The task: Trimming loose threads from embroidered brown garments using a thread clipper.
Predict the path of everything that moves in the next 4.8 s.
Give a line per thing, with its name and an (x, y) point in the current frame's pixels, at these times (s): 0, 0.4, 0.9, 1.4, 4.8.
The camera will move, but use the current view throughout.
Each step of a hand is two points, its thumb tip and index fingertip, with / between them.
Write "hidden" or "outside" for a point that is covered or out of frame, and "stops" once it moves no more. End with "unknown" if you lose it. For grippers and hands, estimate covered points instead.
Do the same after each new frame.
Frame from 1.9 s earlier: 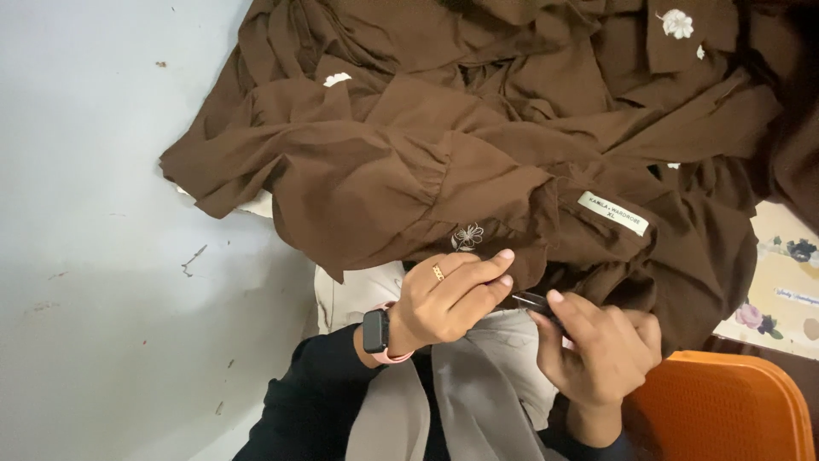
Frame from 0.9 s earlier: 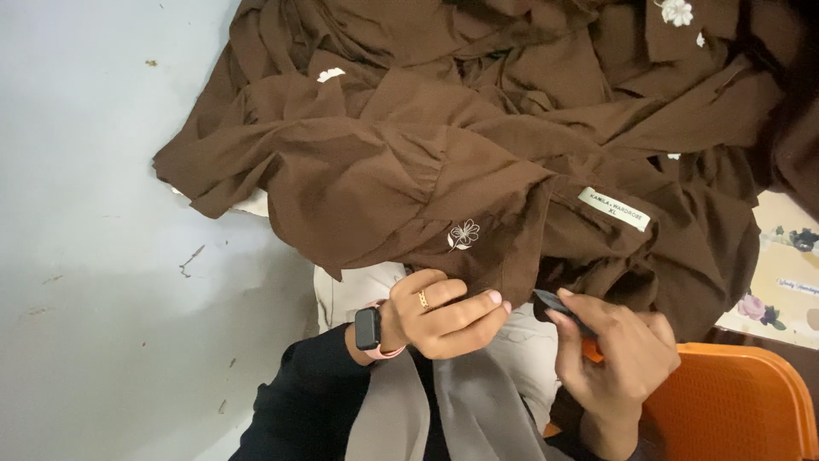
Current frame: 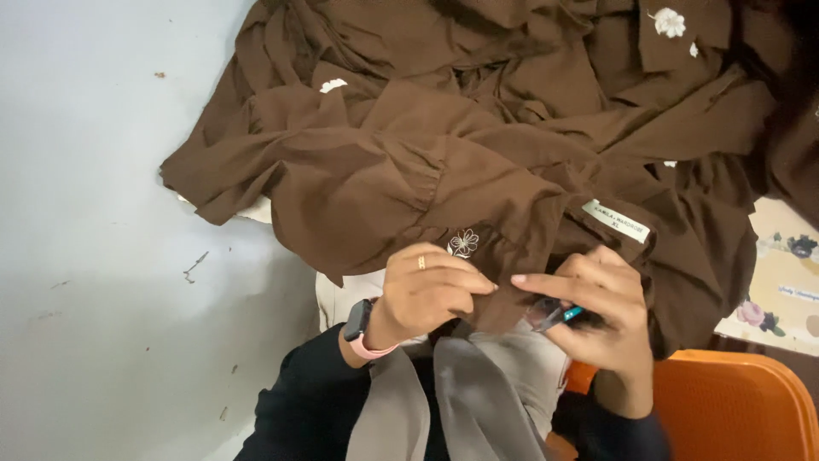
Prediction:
black and teal thread clipper: (553, 315) (503, 340) (513, 324) (502, 304) hidden
left hand: (468, 290)/(465, 310) (440, 362)/(448, 316) (467, 309)/(457, 252) (477, 307)/(477, 261) unknown
right hand: (522, 311)/(520, 282) (513, 302)/(510, 299) (481, 339)/(507, 300) (498, 308)/(515, 294) unknown

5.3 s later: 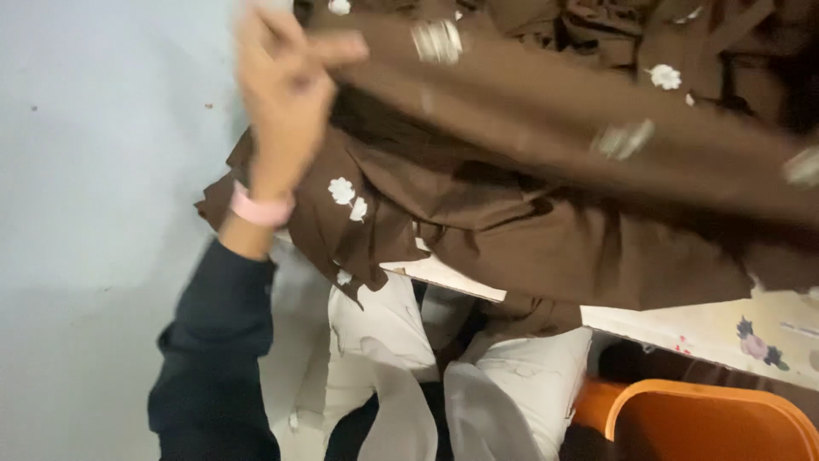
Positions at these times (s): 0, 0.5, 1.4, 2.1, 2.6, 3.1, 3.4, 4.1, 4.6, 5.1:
black and teal thread clipper: hidden (706, 293) (395, 192) (488, 188) (503, 241) (449, 247) (462, 253) (527, 277) (533, 283) (501, 331)
brown embroidered garment: hidden (518, 189) (482, 163) (447, 171) (470, 178) (467, 175) (466, 177) (481, 195) (485, 194) (503, 212)
left hand: (308, 81)/(357, 38) (389, 200)/(381, 182) (392, 196)/(388, 188) (316, 175)/(311, 158) (408, 246)/(403, 228) (415, 250)/(421, 244) (412, 252)/(417, 247) (461, 271)/(443, 289) (457, 268)/(445, 285) (439, 274)/(429, 262)

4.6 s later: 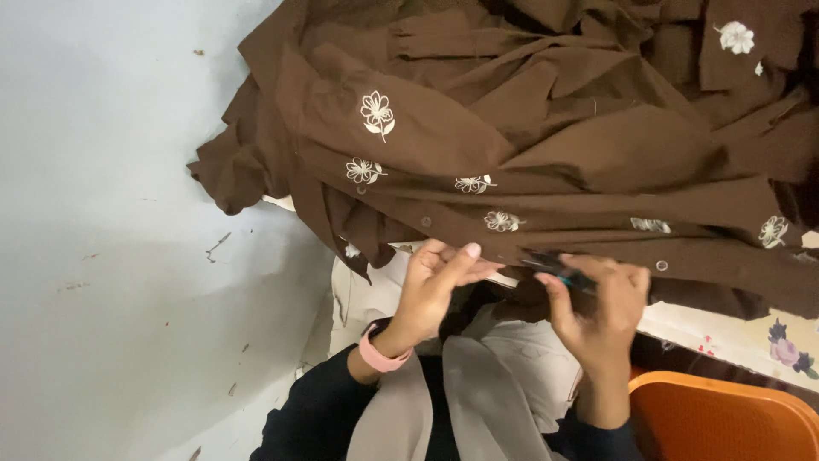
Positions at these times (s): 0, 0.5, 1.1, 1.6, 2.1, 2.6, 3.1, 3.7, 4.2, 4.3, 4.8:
black and teal thread clipper: (558, 269) (517, 317) (500, 310) (491, 296) (492, 294) (499, 294) (498, 290) (512, 249) (495, 240) (495, 246) (487, 279)
brown embroidered garment: (512, 166) (530, 187) (523, 195) (524, 197) (527, 198) (526, 198) (528, 198) (535, 181) (530, 180) (528, 179) (529, 173)
left hand: (475, 248)/(459, 265) (454, 254)/(444, 239) (461, 244)/(449, 257) (476, 244)/(440, 269) (479, 243)/(447, 270) (480, 239)/(447, 265) (485, 235)/(448, 260) (510, 107)/(525, 107) (511, 105)/(485, 134) (508, 101)/(517, 117) (508, 99)/(469, 116)
right hand: (541, 273)/(568, 266) (545, 311)/(526, 305) (488, 311)/(500, 303) (489, 300)/(507, 295) (489, 300)/(509, 295) (492, 299)/(511, 297) (492, 295)/(504, 292) (527, 247)/(528, 250) (505, 237)/(508, 239) (504, 244)/(505, 243) (496, 282)/(501, 279)

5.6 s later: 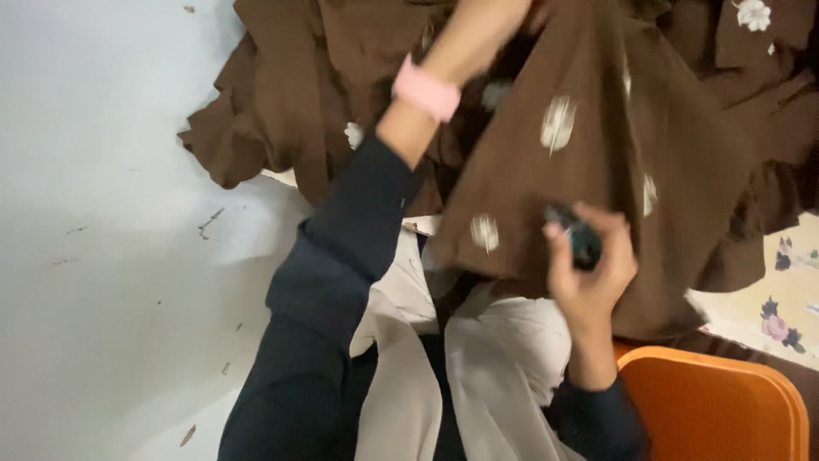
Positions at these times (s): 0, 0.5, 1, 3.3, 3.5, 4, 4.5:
black and teal thread clipper: (576, 234) (596, 188) (593, 209) hidden (732, 331) (696, 300) (707, 271)
brown embroidered garment: (563, 141) (547, 131) (538, 137) (534, 183) (526, 185) (515, 176) (529, 174)
left hand: (559, 24)/(534, 53) (451, 168)/(428, 150) (428, 214)/(429, 219) (209, 4)/(209, 30) (228, 38)/outside (600, 256)/(620, 256) (659, 229)/(646, 230)
right hand: (550, 224)/(577, 214) (587, 187)/(600, 175) (577, 189)/(582, 175) (784, 301)/(782, 309) (723, 296)/(720, 309) (684, 271)/(713, 267) (690, 267)/(710, 251)

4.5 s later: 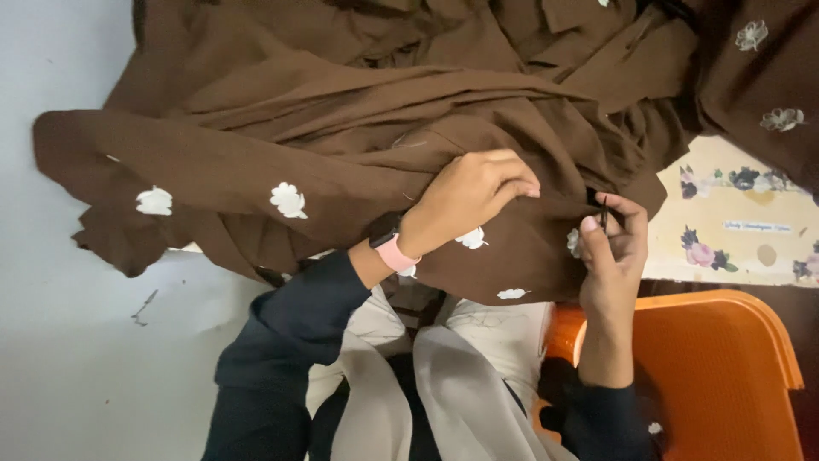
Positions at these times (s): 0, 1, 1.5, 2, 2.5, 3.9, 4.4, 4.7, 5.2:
black and teal thread clipper: (604, 218) (642, 229) (649, 289) (551, 231) (496, 289) (483, 281) (492, 283) (548, 256) (541, 267)
brown embroidered garment: (416, 173) (414, 175) (416, 168) (415, 167) (397, 174) stops
left hand: (540, 192)/(533, 196) (545, 243)/(524, 199) (471, 244)/(471, 201) (424, 302)/(418, 219) (457, 270)/(442, 212) (449, 269)/(426, 205) (461, 281)/(442, 196) (451, 264)/(421, 190) (449, 258)/(429, 211)
right hand: (587, 218)/(603, 198) (657, 228)/(635, 207) (614, 246)/(613, 245) (501, 227)/(504, 213) (499, 262)/(471, 238) (501, 270)/(474, 239) (511, 266)/(485, 251) (524, 246)/(543, 241) (518, 262)/(544, 248)

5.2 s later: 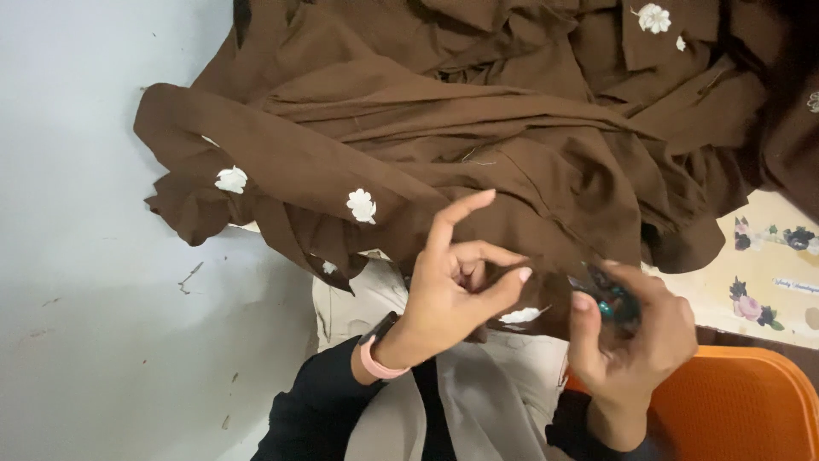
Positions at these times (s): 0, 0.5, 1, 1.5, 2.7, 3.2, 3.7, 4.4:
black and teal thread clipper: (607, 295) (576, 300) (562, 294) (668, 273) (570, 297) (552, 295) (536, 298) (534, 306)
left hand: (521, 273)/(507, 225) (524, 275)/(498, 203) (522, 281)/(501, 210) (529, 342)/(484, 297) (477, 287)/(477, 242) (472, 297)/(468, 246) (480, 304)/(470, 258) (487, 307)/(473, 274)
right hand: (584, 287)/(610, 276) (557, 296)/(603, 291) (559, 304)/(592, 298) (625, 254)/(637, 268) (547, 293)/(569, 280) (550, 292)/(561, 284) (538, 306)/(554, 289) (538, 313)/(559, 295)

